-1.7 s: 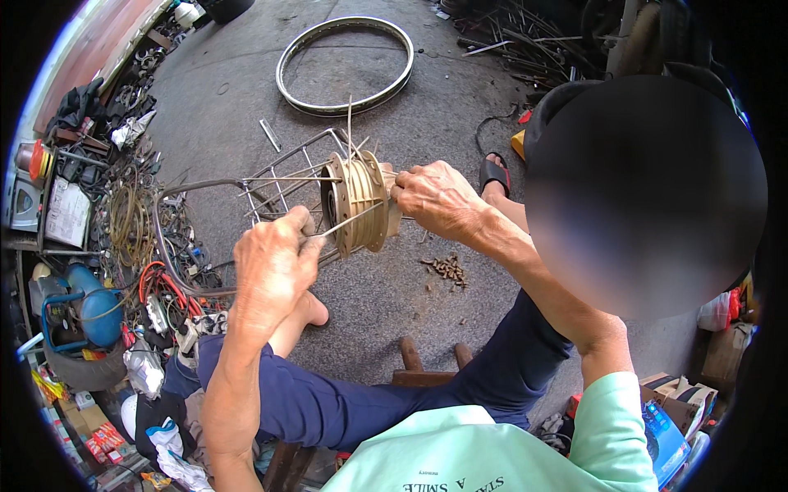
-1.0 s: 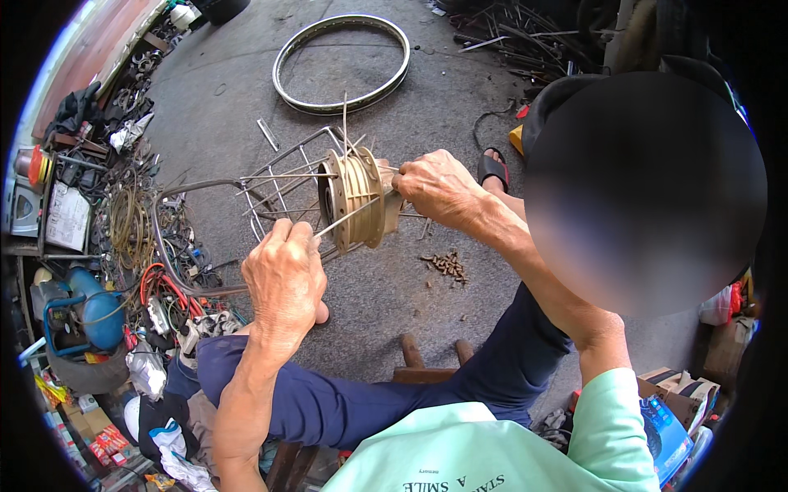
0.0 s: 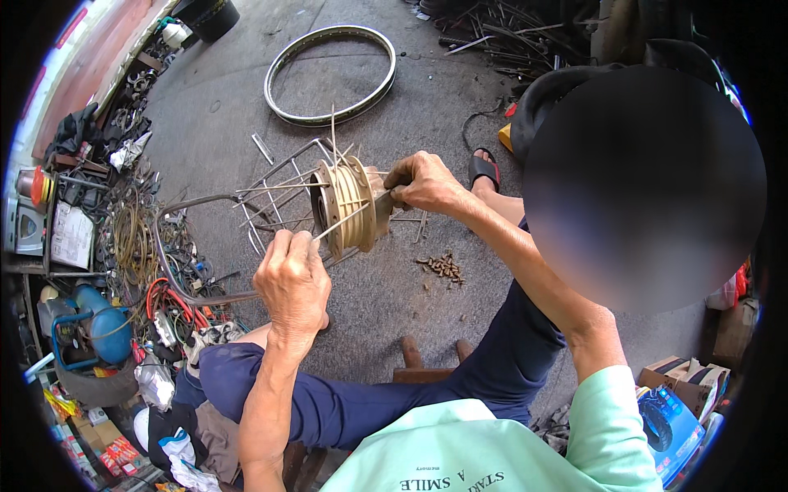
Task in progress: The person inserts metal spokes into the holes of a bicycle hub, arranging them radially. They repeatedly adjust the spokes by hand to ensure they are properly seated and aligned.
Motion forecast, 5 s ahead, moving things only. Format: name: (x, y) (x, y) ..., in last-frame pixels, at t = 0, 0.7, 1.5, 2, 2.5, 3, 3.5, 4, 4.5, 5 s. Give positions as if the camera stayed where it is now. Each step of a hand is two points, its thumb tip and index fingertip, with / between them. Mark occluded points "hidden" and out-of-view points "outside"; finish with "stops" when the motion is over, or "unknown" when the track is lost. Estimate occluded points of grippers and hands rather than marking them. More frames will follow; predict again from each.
tan metal wheel hub: (348, 205) (349, 204) (352, 192) (359, 216) (356, 191) (361, 184) (358, 193) (340, 203) stops
thin metal spoke: (341, 221) (349, 218) (351, 186) (370, 244) (357, 185) (360, 174) (356, 178) (359, 182) (380, 180) (399, 183)
left hand: (314, 243)/(309, 245) (321, 239)/(315, 244) (320, 196)/(315, 206) (341, 264)/(337, 269) (342, 208)/(327, 209) (354, 195)/(334, 199) (342, 201)/(322, 204) (320, 212)/(304, 210) (321, 210)/(303, 201) (330, 215)/(313, 208)
right hand: (399, 192)/(388, 182) (390, 191)/(391, 183) (385, 164)/(390, 170) (400, 207)/(402, 210) (402, 175)/(399, 181) (404, 164)/(403, 175) (399, 168)/(401, 185) (403, 161)/(407, 179) (432, 166)/(427, 172) (448, 201)/(445, 210)

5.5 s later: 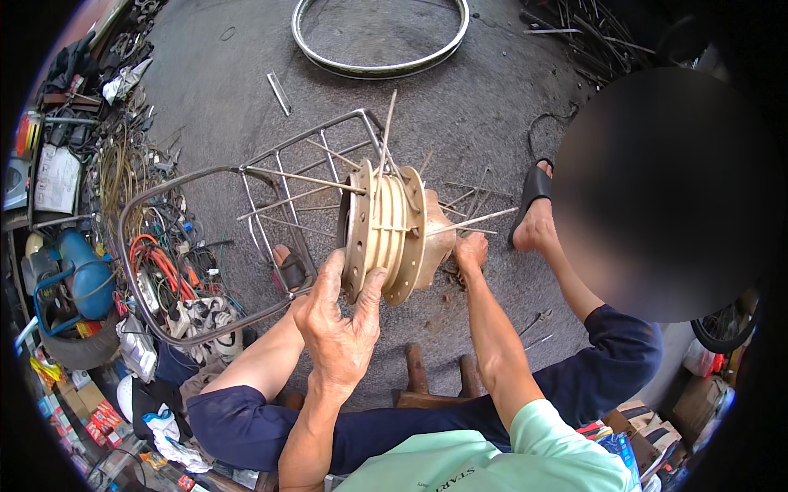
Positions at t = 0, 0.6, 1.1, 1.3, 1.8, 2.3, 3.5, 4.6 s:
tan metal wheel hub: (392, 231) (381, 234) (384, 234) (388, 233) (391, 237) (389, 239) (376, 240) (393, 233)
thin metal spoke: hidden (507, 237) (496, 262) (476, 281) (429, 293) (437, 288) (464, 292) (408, 247)
left hand: (379, 275)/(348, 251) (387, 268)/(359, 242) (388, 264)/(362, 241) (386, 266)/(356, 240) (383, 280)/(355, 256) (387, 282)/(359, 259) (393, 292)/(367, 267) (386, 274)/(358, 250)
right hand: (454, 236)/(466, 239) (495, 260)/(492, 261) (488, 323)/(488, 315) (490, 337)/(492, 327) (469, 342)/(466, 326) (472, 336)/(469, 322) (502, 346)/(495, 336) (470, 286)/(471, 272)

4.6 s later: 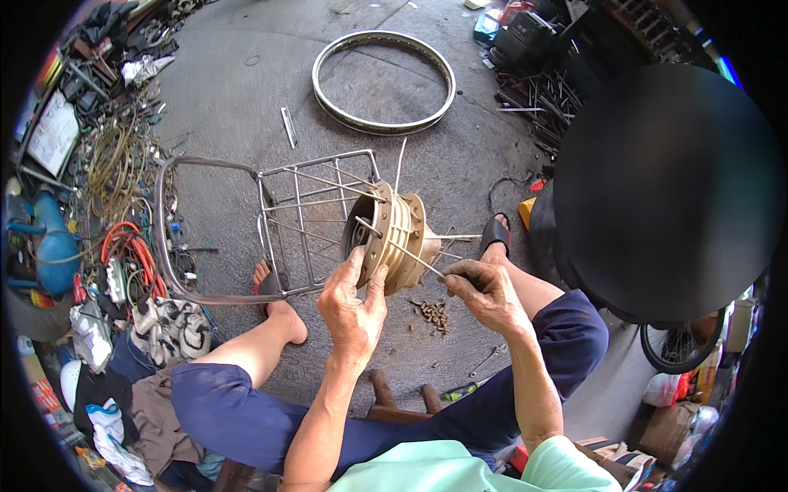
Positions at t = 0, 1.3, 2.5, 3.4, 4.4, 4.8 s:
thin metal spoke: (453, 236) (453, 236) hidden (452, 232) (437, 219) (437, 219)
thin metal spoke: (401, 248) (384, 236) hidden (328, 192) (317, 219) (334, 186)
left hand: (381, 270)/(360, 249) (376, 262)/(354, 239) (375, 263)/(361, 235) (375, 256)/(360, 233) (330, 232)/(336, 227) (340, 202)/(341, 199)
right hand: (447, 282)/(446, 275) (409, 252)/(418, 250) (356, 235)/(354, 227) (485, 216)/(477, 221) (417, 278)/(425, 282) (417, 291)/(421, 297)

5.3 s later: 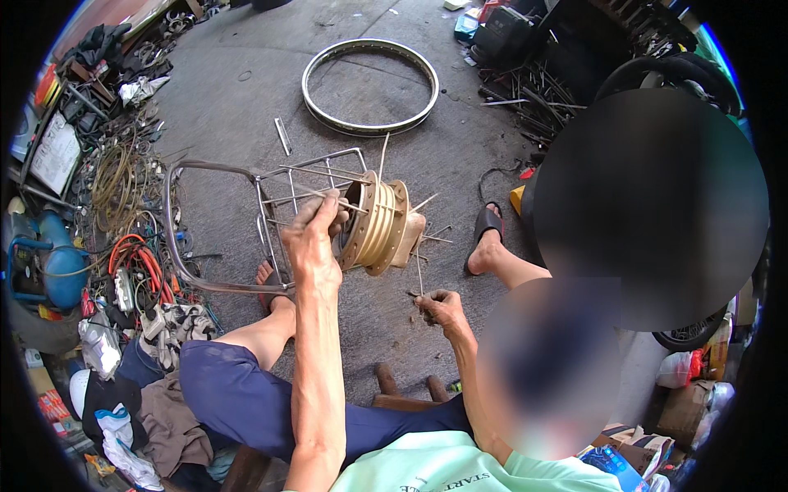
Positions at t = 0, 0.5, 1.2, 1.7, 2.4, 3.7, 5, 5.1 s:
thin metal spoke: (323, 194) (345, 151) (338, 168) stops
thin metal spoke: (420, 272) (426, 270) (443, 239) (464, 197) (476, 175) (477, 225) (419, 260) (418, 259)
left hand: (334, 194)/(336, 192) (353, 170)/(360, 161) (363, 218)/(361, 203) (403, 278)/(390, 227) (409, 264)/(392, 213) (401, 284)/(390, 232) (396, 273)/(387, 233) (396, 274)/(387, 233)
right hand: (416, 298)/(421, 303) (427, 307)/(432, 306) (507, 156)/(504, 154) (509, 161)/(504, 163) (503, 180)/(505, 172) (535, 205)/(521, 211) (468, 274)/(454, 278) (465, 274)/(452, 279)

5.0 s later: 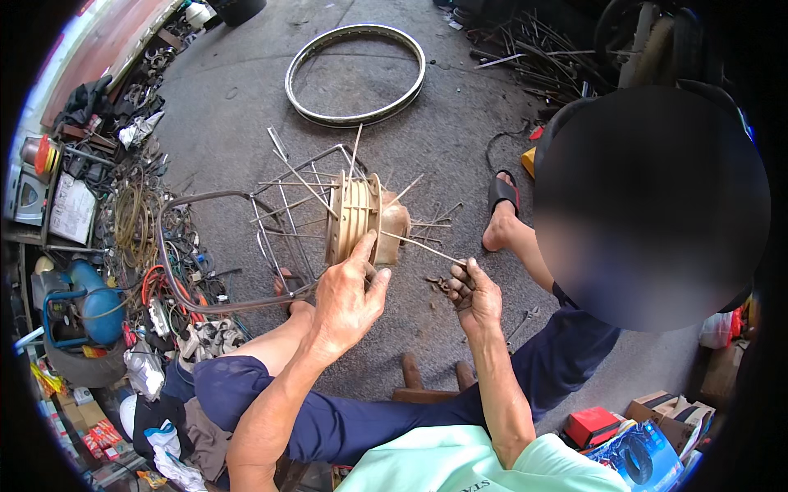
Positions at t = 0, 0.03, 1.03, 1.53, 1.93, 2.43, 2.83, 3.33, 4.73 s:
thin metal spoke: (425, 247) (423, 247) (375, 260) (365, 248) (319, 215) (348, 179) (370, 152) stops
left hand: (383, 273)/(368, 233) (382, 274)/(368, 233) (333, 234)/(323, 212) (311, 220)/(310, 215) (259, 200)/(246, 179) (376, 125)/(354, 100) (303, 216)/(302, 211) (328, 281)/(327, 239) (233, 231)/(242, 221)
right hand: (473, 257)/(460, 263) (470, 258)/(457, 265) (421, 257)/(415, 269) (409, 236)/(407, 258) (405, 245)/(405, 262) (427, 229)/(424, 240) (435, 269)/(440, 275) (440, 247)/(438, 240) (408, 231)/(406, 232)

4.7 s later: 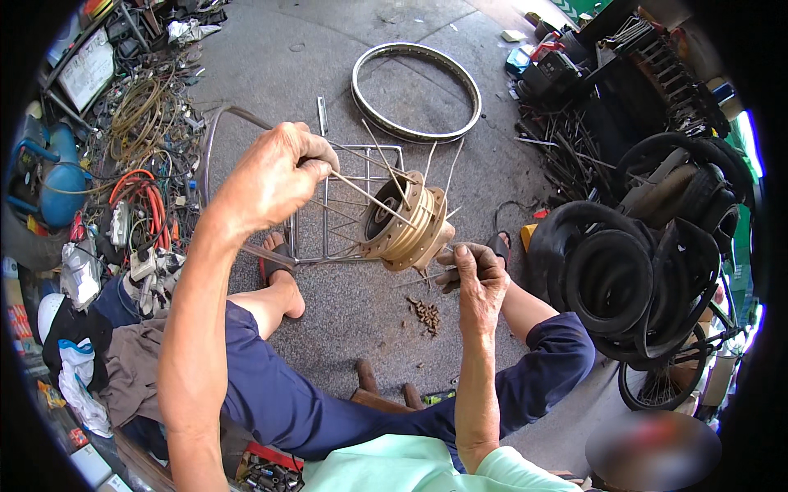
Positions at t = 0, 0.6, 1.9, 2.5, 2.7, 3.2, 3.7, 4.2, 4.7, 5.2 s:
thin metal spoke: (372, 199) (369, 195) (390, 215) (402, 224) (419, 240) (441, 245) (450, 232) (465, 235) hidden hidden
left hand: (320, 170)/(328, 166) (325, 173)/(327, 171) (352, 200)/(356, 192) (361, 191)/(362, 185) (371, 202)/(373, 200) (377, 223)/(386, 222) (388, 228)/(384, 227) (412, 241)/(425, 223) (412, 179)/(406, 164) (377, 171)/(369, 161)
right hand: (462, 247)/(453, 248) (419, 239)/(423, 230) (419, 244)/(422, 235) (445, 259)/(450, 258) (456, 275)/(463, 274) (494, 273)/(494, 269) (498, 256)/(496, 252) (419, 292)/(420, 282) (422, 291)/(423, 290) (466, 287)/(469, 288)

